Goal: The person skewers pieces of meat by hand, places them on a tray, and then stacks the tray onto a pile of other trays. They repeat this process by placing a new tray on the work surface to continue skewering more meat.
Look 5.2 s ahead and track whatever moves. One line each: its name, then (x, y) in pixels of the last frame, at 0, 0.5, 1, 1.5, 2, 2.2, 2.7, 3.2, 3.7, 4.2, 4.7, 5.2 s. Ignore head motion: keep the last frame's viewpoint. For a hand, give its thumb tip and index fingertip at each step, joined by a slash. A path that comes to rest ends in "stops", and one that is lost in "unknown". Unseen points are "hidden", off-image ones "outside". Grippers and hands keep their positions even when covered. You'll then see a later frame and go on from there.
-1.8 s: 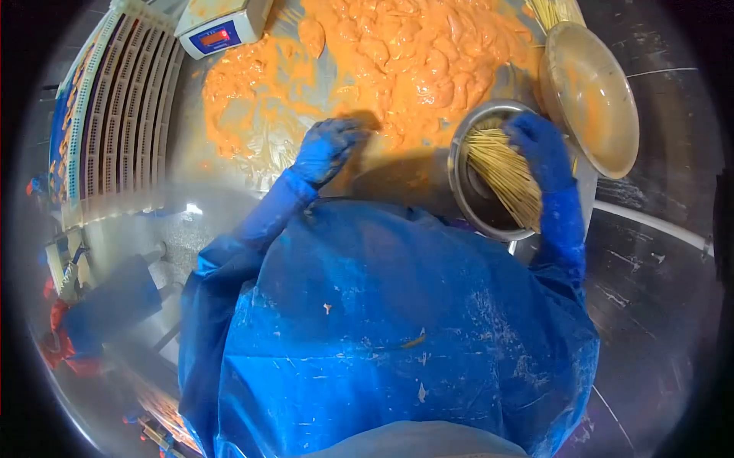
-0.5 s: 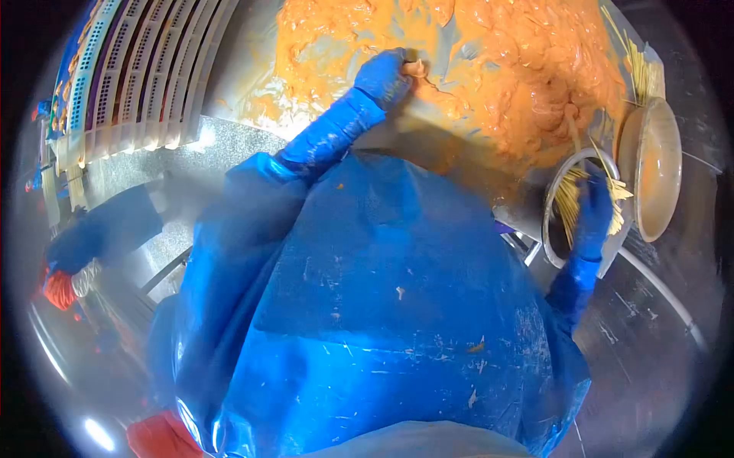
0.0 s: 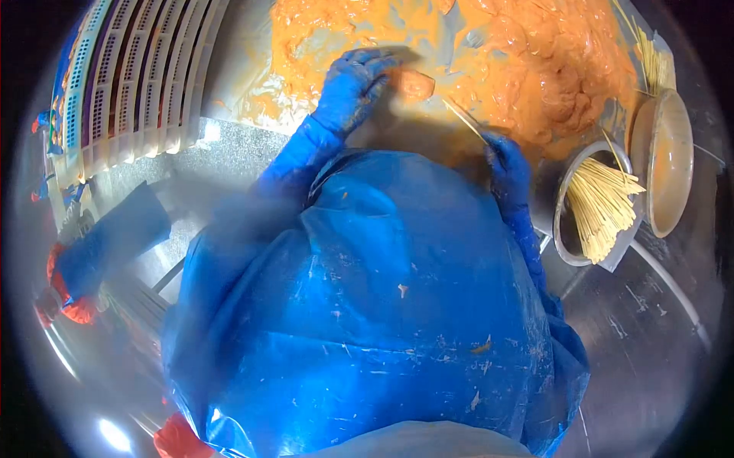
bamboo skewer: (463, 118) (453, 104) (449, 105) (441, 102) (438, 98) (437, 97) (432, 94) (430, 93) (426, 92) (436, 96) (439, 100) (433, 99)
marinated meat piece: (411, 82) (419, 90) (420, 91) (422, 92) (415, 85) (416, 85) (418, 84) (411, 83) (414, 85) (416, 83) (410, 81) (405, 80)
left hand: (396, 88)/(413, 75) (415, 91)/(420, 81) (413, 95)/(423, 82) (417, 97)/(429, 84) (391, 75)/(396, 63) (401, 83)/(408, 70) (404, 88)/(413, 73) (388, 76)/(394, 66) (394, 86)/(406, 75) (406, 95)/(412, 60) (428, 117)/(442, 74) (391, 88)/(387, 47)
right hand: (487, 149)/(485, 136) (482, 127)/(479, 117) (480, 128)/(477, 118) (471, 121)/(467, 112) (464, 116)/(461, 107) (464, 115)/(460, 108) (455, 108)/(452, 103) (445, 104)/(446, 99) (436, 99)/(438, 94) (458, 116)/(461, 109) (450, 111)/(452, 107) (447, 116)/(450, 113)

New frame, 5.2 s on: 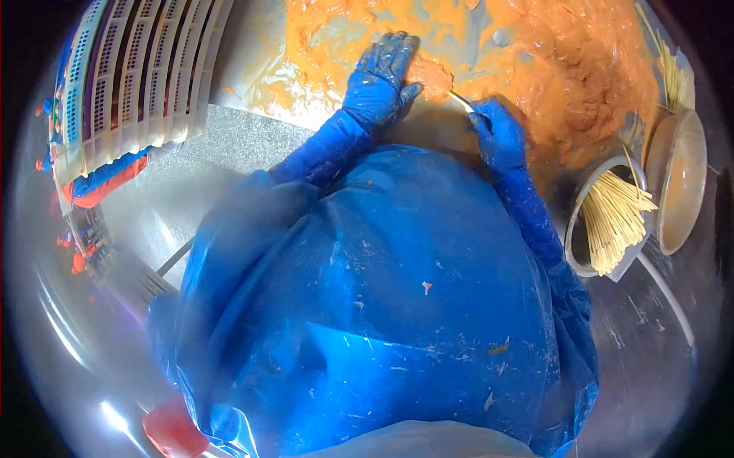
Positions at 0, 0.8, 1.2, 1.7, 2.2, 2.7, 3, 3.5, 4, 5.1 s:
bamboo skewer: (458, 98) (454, 97) (453, 96) (451, 97) hidden hidden hidden (367, 44) stops
marinated meat piece: (429, 76) (423, 76) (424, 75) (429, 79) hidden hidden hidden (330, 26) stops
bamboo skewer: (631, 167) (631, 167) (631, 167) (631, 167) (631, 167) (628, 173) (590, 155) (495, 125) (515, 120) (503, 114)
marinated meat piece: hidden hidden hidden hidden hidden (469, 0) (456, 68) (466, 93) (463, 103) (462, 88)
left hand: (416, 84)/(414, 41) (393, 67)/(403, 60) (397, 70)/(410, 58) (425, 100)/(426, 55) outside outside (430, 47)/(441, 33) (456, 94)/(474, 78) (457, 85)/(455, 77) (444, 82)/(454, 66)
right hand: (472, 117)/(474, 114) (471, 115)/(472, 110) (468, 112)/(470, 107) (465, 113)/(465, 112) (381, 64)/(377, 64) (637, 190)/(644, 184) (647, 192)/(650, 190) (516, 155)/(516, 147) (526, 158)/(525, 152) (523, 148)/(524, 142)

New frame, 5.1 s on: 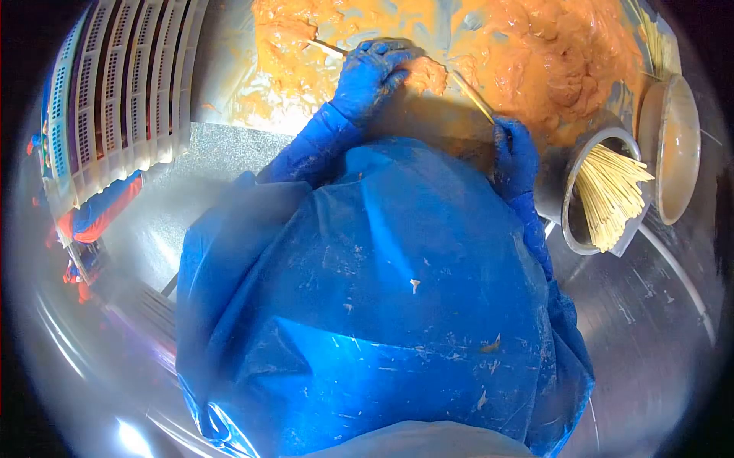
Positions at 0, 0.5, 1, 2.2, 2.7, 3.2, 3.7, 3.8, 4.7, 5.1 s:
bamboo skewer: (474, 96) (489, 88) (476, 91) (476, 105) (474, 104) (471, 100) (468, 100) (470, 102) (465, 101) (469, 106)
marinated meat piece: (424, 76) (448, 75) (435, 76) (451, 76) (448, 72) (443, 70) stops
left hand: (405, 72)/(414, 55) (421, 82)/(430, 68) (411, 70)/(427, 57) (442, 84)/(445, 70) (440, 84)/(446, 71) (430, 70)/(437, 55) (423, 73)/(431, 56) (425, 75)/(432, 55) (429, 82)/(433, 55) (429, 81)/(433, 56)
right hand: (498, 129)/(498, 122) (505, 126)/(503, 120) (499, 124)/(494, 110) (506, 142)/(503, 129) (505, 135)/(500, 124) (494, 126)/(492, 115) (495, 125)/(493, 114) (497, 127)/(494, 117) (490, 123)/(486, 111) (494, 130)/(490, 119)

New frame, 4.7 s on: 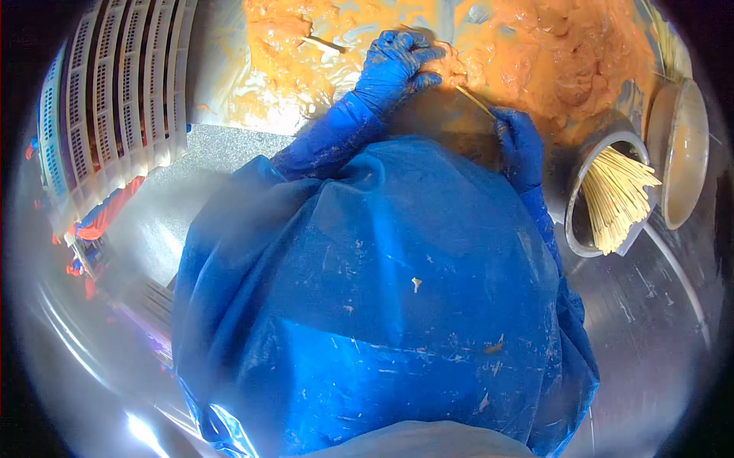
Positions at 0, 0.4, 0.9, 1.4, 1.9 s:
right hand: (499, 124)/(496, 111) (504, 131)/(500, 120) (504, 131)/(500, 119) (497, 127)/(495, 116) (486, 112)/(482, 100)

